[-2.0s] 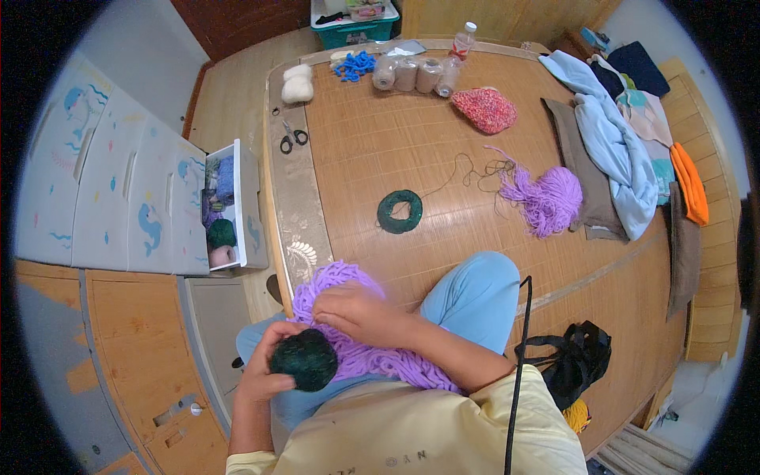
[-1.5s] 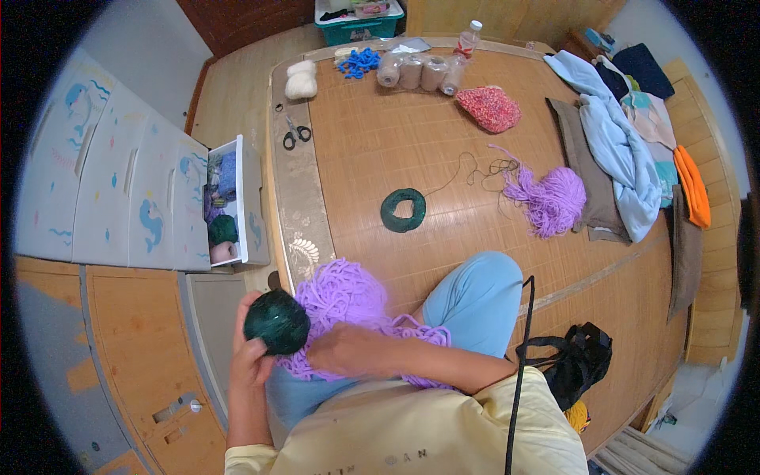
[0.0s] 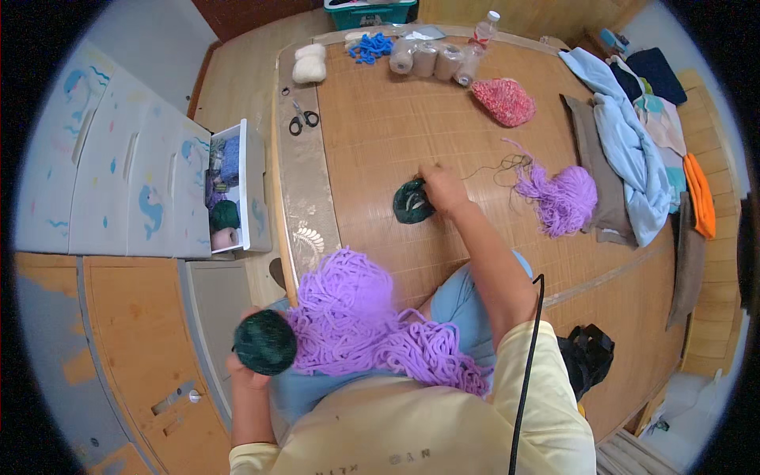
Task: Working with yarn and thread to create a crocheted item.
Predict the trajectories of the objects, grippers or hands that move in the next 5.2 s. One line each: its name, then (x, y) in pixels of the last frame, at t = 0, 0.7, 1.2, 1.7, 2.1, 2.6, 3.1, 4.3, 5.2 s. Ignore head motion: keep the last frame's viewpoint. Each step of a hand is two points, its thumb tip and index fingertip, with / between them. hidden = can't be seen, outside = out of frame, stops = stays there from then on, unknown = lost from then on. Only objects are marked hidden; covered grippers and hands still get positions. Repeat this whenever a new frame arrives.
dark green yarn ball: (265, 342) (198, 402) (274, 367) (297, 345) (300, 333) (295, 361) (265, 319) (282, 325) (305, 357)
dark green yarn coil: (414, 202) (443, 195) stops
left hand: (239, 360)/(258, 308) (169, 358)/(184, 361) (252, 396)/(255, 321) (306, 370)/(286, 308) (309, 356)/(292, 303) (288, 374)/(291, 314) (253, 341)/(255, 292) (291, 351)/(267, 303) (299, 373)/(296, 322)
right hand: (428, 184)/(424, 179) (315, 326)/(296, 315) (298, 321)/(289, 302) (310, 339)/(310, 333) (322, 345)/(327, 337) (323, 314)/(331, 312) (316, 367)/(317, 361) (306, 376)/(311, 373) (319, 323)/(325, 317)

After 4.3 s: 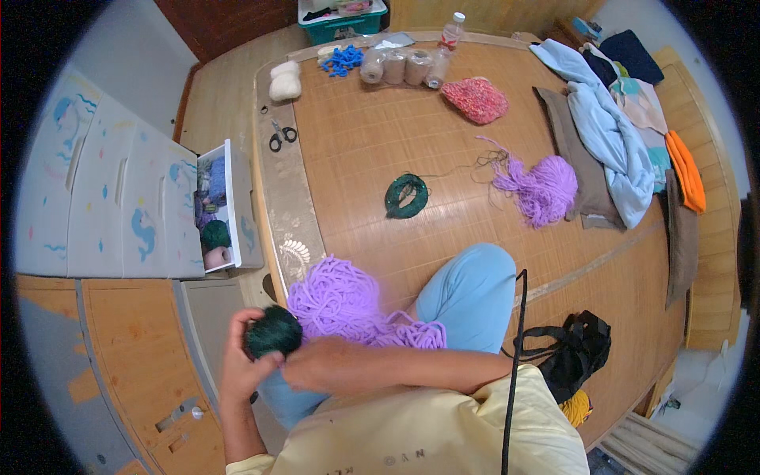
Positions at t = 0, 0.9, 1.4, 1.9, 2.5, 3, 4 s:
dark green yarn ball: (273, 334) (297, 364) (258, 334) (283, 337) (263, 348) (271, 330) (273, 335)
left hand: (283, 359)/(259, 314) (292, 379)/(287, 331) (246, 357)/(244, 311) (292, 371)/(266, 319) (251, 373)/(253, 313) (283, 352)/(260, 306) (267, 359)/(258, 304)
right hand: (299, 382)/(305, 379) (308, 329)/(313, 324) (312, 359)/(313, 355) (307, 380)/(313, 376) (310, 337)/(314, 335) (315, 388)/(315, 379) (315, 352)/(316, 349)

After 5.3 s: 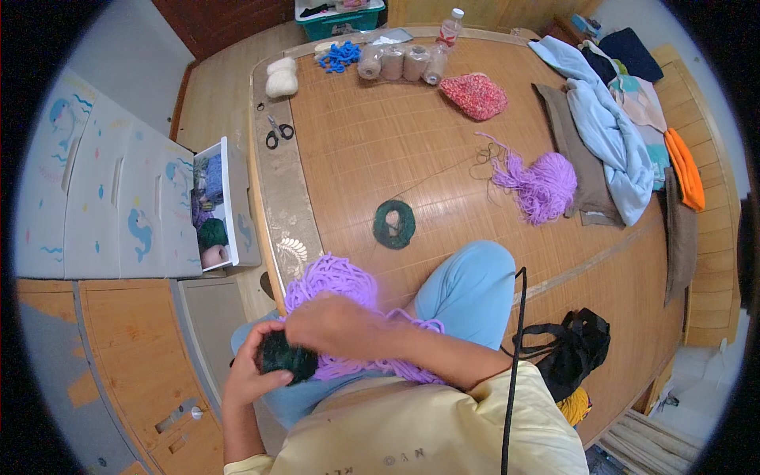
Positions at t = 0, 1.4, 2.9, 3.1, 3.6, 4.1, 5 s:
dark green yarn ball: (287, 356) (206, 409) (114, 336) (98, 345) (88, 368) (85, 375) (93, 359)
dark green yarn coil: (394, 223) (417, 185) (435, 167) (432, 175) (435, 169) (415, 191) (415, 191)
left hand: (300, 374)/(278, 321) (178, 383)/(188, 377) (113, 362)/(107, 307) (102, 372)/(91, 315) (91, 386)/(80, 337) (91, 395)/(75, 345) (98, 382)/(86, 325)
right hand: (303, 350)/(306, 345) (436, 169)/(438, 164) (444, 164)/(433, 144) (443, 172)/(428, 153) (438, 159)/(435, 144) (439, 176)/(436, 159) (502, 166)/(500, 166)

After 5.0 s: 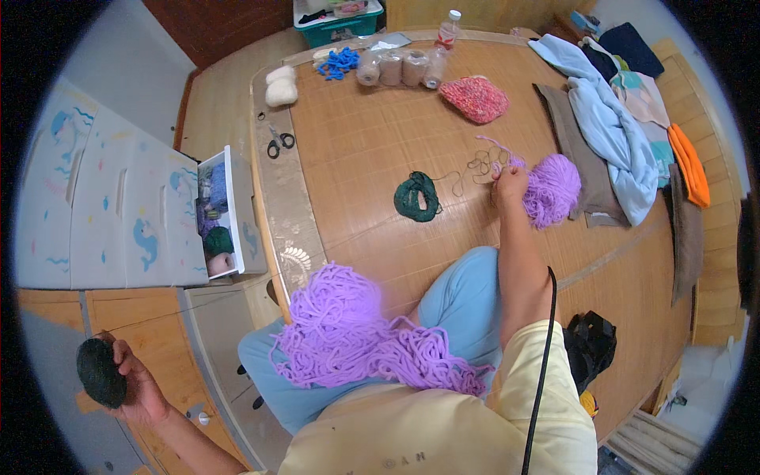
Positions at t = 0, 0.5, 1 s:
dark green yarn ball: (101, 373) (131, 387) (381, 303)
left hand: (106, 394)/(93, 340) (121, 391)/(117, 347) (385, 321)/(388, 286)
right hand: (501, 169)/(499, 169) (423, 195)/(431, 190) (423, 179)/(422, 178)

